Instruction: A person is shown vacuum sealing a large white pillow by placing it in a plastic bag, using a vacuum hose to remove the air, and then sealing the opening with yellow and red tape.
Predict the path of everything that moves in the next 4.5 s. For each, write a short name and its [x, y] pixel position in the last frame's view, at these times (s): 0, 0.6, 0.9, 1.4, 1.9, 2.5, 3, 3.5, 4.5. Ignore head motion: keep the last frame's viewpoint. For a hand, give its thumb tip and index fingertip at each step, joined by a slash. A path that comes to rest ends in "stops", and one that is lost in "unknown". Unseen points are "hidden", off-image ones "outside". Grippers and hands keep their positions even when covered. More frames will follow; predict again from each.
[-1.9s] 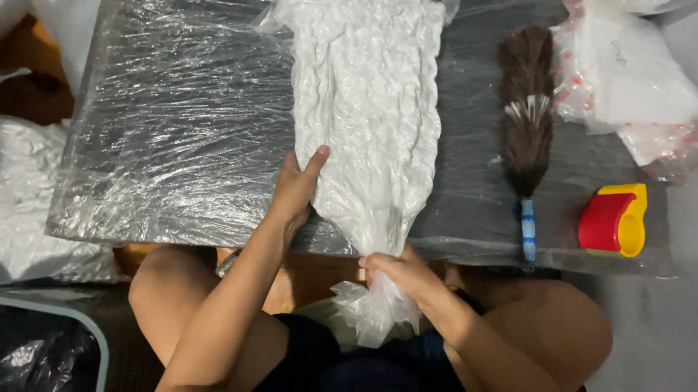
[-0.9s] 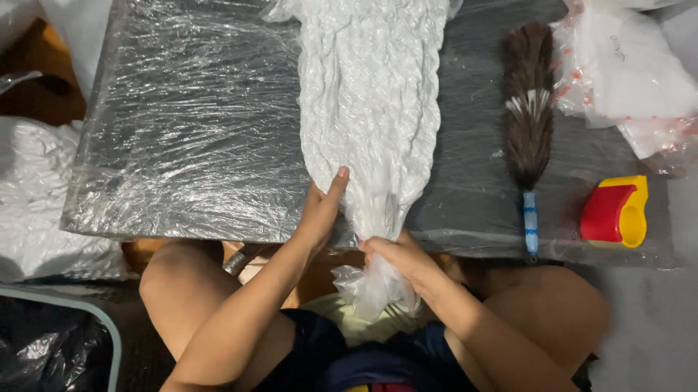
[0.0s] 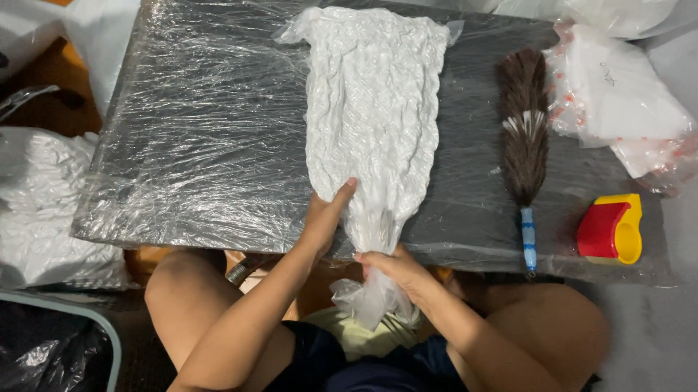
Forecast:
white pillow in clear plastic bag: [372, 122] [373, 120] [373, 120] [373, 120] [373, 119] [383, 119] [389, 128] [390, 135] [404, 136]
vacuum hose with white nozzle: hidden hidden hidden hidden hidden hidden [404, 326] [402, 324] [387, 308]
left hand: [363, 175]/[334, 179] [367, 175]/[338, 178] [366, 175]/[337, 178] [365, 175]/[337, 178] [364, 175]/[336, 178] [365, 174]/[346, 166] [395, 262]/[391, 252] [407, 270]/[394, 268] [411, 322]/[392, 301]
right hand: [359, 258]/[363, 261] [356, 259]/[366, 258] [359, 260]/[366, 259] [361, 259]/[366, 259] [361, 258]/[366, 257] [367, 251]/[371, 246] [368, 250]/[373, 247] [370, 245]/[370, 260] [393, 227]/[384, 234]

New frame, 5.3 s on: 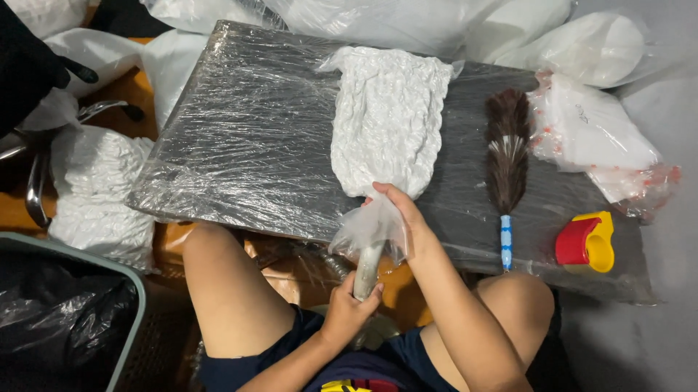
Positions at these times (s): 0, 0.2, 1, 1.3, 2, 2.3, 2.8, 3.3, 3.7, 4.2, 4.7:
white pillow in clear plastic bag: [387, 124] [386, 122] [385, 115] [380, 112] [394, 111] [394, 111] [392, 118] [398, 121] [398, 118] [404, 123] [394, 127]
vacuum hose with white nozzle: [366, 272] [367, 272] [366, 274] [364, 276] [331, 263] [357, 277] [319, 281] [344, 271] [425, 265] [412, 268] [429, 278]
left hand: [380, 290]/[373, 287] [379, 292]/[374, 285] [375, 305]/[370, 294] [373, 308]/[366, 295] [359, 308]/[359, 299] [377, 313]/[376, 309] [343, 298]/[351, 300] [358, 272]/[365, 287] [416, 258]/[411, 256] [402, 273]/[398, 275] [331, 313]/[338, 305]
right hand: [382, 186]/[368, 198] [383, 183]/[368, 197] [389, 168]/[373, 182] [392, 161]/[375, 178] [422, 158]/[401, 172] [410, 186]/[404, 187] [397, 204]/[393, 207] [405, 216]/[414, 216] [416, 210]/[426, 218] [430, 210]/[436, 216] [434, 219]/[445, 210]

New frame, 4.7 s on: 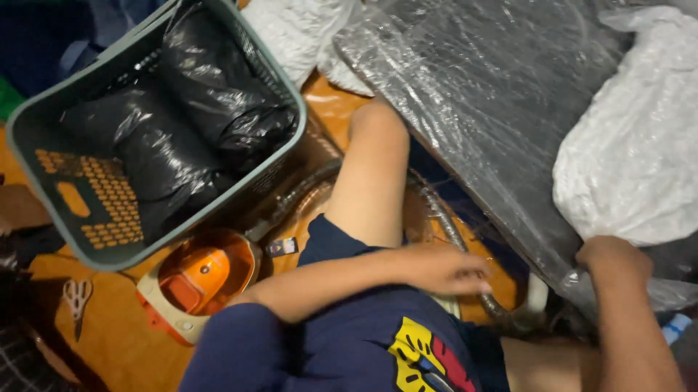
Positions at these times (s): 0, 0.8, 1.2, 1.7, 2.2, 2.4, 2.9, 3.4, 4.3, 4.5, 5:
white pillow in clear plastic bag: [641, 142] [620, 152] [636, 135] [677, 144] [687, 155] [689, 160] outside [690, 156] outside outside [672, 139]
left hand: [478, 286]/[477, 279] [191, 315]/[173, 329] [191, 322]/[176, 332] [338, 195]/[315, 205] [645, 168]/[571, 160] [660, 170]/[584, 157] outside [664, 267]/outside [683, 147]/[628, 131] outside [658, 248]/outside
right hand: [586, 260]/[601, 259] [594, 258]/[608, 254] [597, 254]/[609, 254] [601, 250]/[599, 256] [611, 259]/[593, 260] [619, 260]/[599, 260] [622, 262]/[600, 265] [584, 257]/[571, 265] [609, 252]/[597, 259] [609, 242]/[600, 222] [566, 233]/[551, 238]

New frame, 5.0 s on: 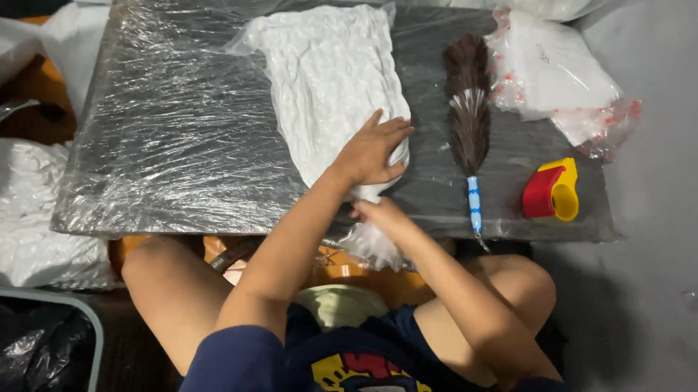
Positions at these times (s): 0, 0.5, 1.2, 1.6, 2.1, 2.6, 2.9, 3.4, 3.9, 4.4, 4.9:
white pillow in clear plastic bag: [333, 98] [335, 100] [371, 90] [365, 94] [361, 102] [361, 104] [367, 106] [361, 108] [362, 109] [365, 109] [361, 114]
red and yellow tape dispenser: [551, 189] [551, 189] [551, 189] [551, 189] [551, 189] [551, 189] [551, 189] [551, 189] [558, 186] [565, 189] [477, 213]
left hand: [401, 167]/[413, 130] [382, 154]/[379, 123] [351, 155]/[314, 144] [358, 195]/[361, 196] [362, 208]/[366, 205] [363, 209]/[366, 206] [362, 212]/[368, 210] [361, 202]/[368, 209] [360, 201]/[370, 208] [362, 210]/[358, 213] [354, 213]/[361, 212]
right hand: [355, 205]/[356, 214] [367, 219]/[384, 197] [361, 197]/[379, 181] [357, 205]/[378, 186] [369, 227]/[376, 198] [362, 237]/[373, 208] [367, 243]/[369, 220] [376, 242]/[371, 225] [534, 188]/[570, 191] [545, 194]/[572, 198] [506, 218]/[492, 206]

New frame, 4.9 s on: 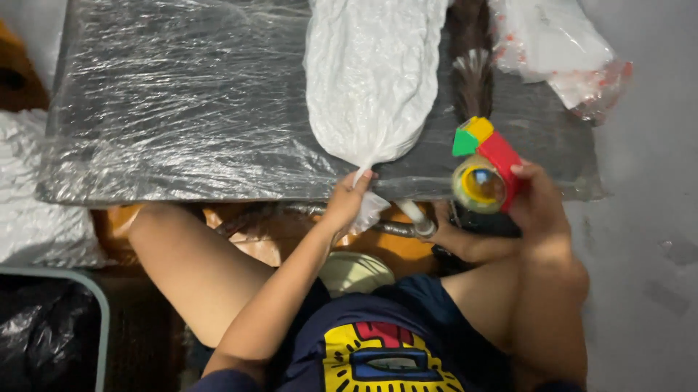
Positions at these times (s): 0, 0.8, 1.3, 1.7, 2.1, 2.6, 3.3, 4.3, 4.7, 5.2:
white pillow in clear plastic bag: [372, 71] [375, 81] [373, 83] [373, 84] [372, 86] [374, 85] [372, 87] [374, 92] [373, 102] [376, 115]
red and yellow tape dispenser: [486, 169] [409, 190] [414, 192] [419, 191] [419, 194] [422, 192] [416, 193] [472, 226] [468, 241] [433, 251]
left hand: [368, 174]/[371, 174] [363, 174]/[378, 178] [370, 179]/[377, 176] [367, 178]/[380, 179] [365, 177]/[376, 181] [364, 174]/[375, 180] [377, 173]/[381, 194] [371, 175]/[379, 191] [369, 182]/[375, 202] [369, 196]/[368, 215]
right hand: [516, 170]/[501, 160] [419, 190]/[423, 189] [422, 191]/[425, 191] [433, 186]/[431, 190] [434, 187]/[432, 193] [438, 185]/[435, 191] [431, 188]/[430, 196] [485, 225]/[485, 223] [474, 239]/[482, 242] [435, 250]/[448, 255]

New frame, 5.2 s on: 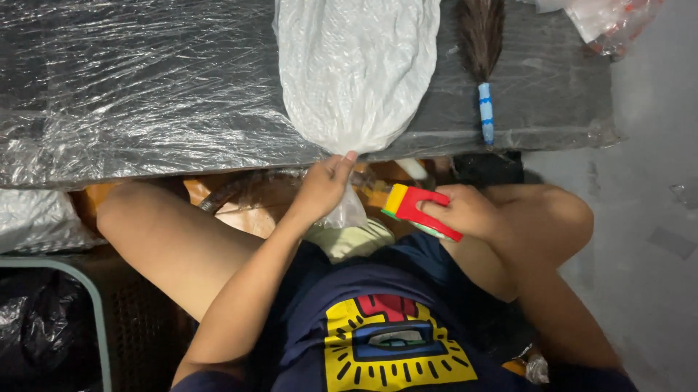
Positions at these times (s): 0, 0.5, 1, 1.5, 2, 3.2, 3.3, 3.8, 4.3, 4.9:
white pillow in clear plastic bag: [357, 60] [359, 63] [352, 65] [353, 67] [355, 67] [355, 74] [355, 74] [350, 71] [349, 72] [344, 52]
red and yellow tape dispenser: [422, 210] [403, 213] [498, 167] [543, 77] stops
left hand: [353, 155]/[353, 176] [360, 165]/[352, 185] [350, 166]/[352, 176] [345, 164]/[354, 175] [348, 162]/[353, 181] [344, 165]/[355, 192] [343, 167]/[357, 192] [339, 175]/[353, 183] [338, 177]/[350, 178] [349, 186]/[355, 199]
right hand: [425, 210]/[438, 214] [395, 204]/[409, 211] [518, 170]/[521, 172] [535, 91]/[552, 95] [379, 182]/[377, 165] [363, 183]/[358, 182] [357, 182]/[352, 180] [311, 179]/[293, 175] [330, 177]/[320, 182] [298, 188]/[278, 165]

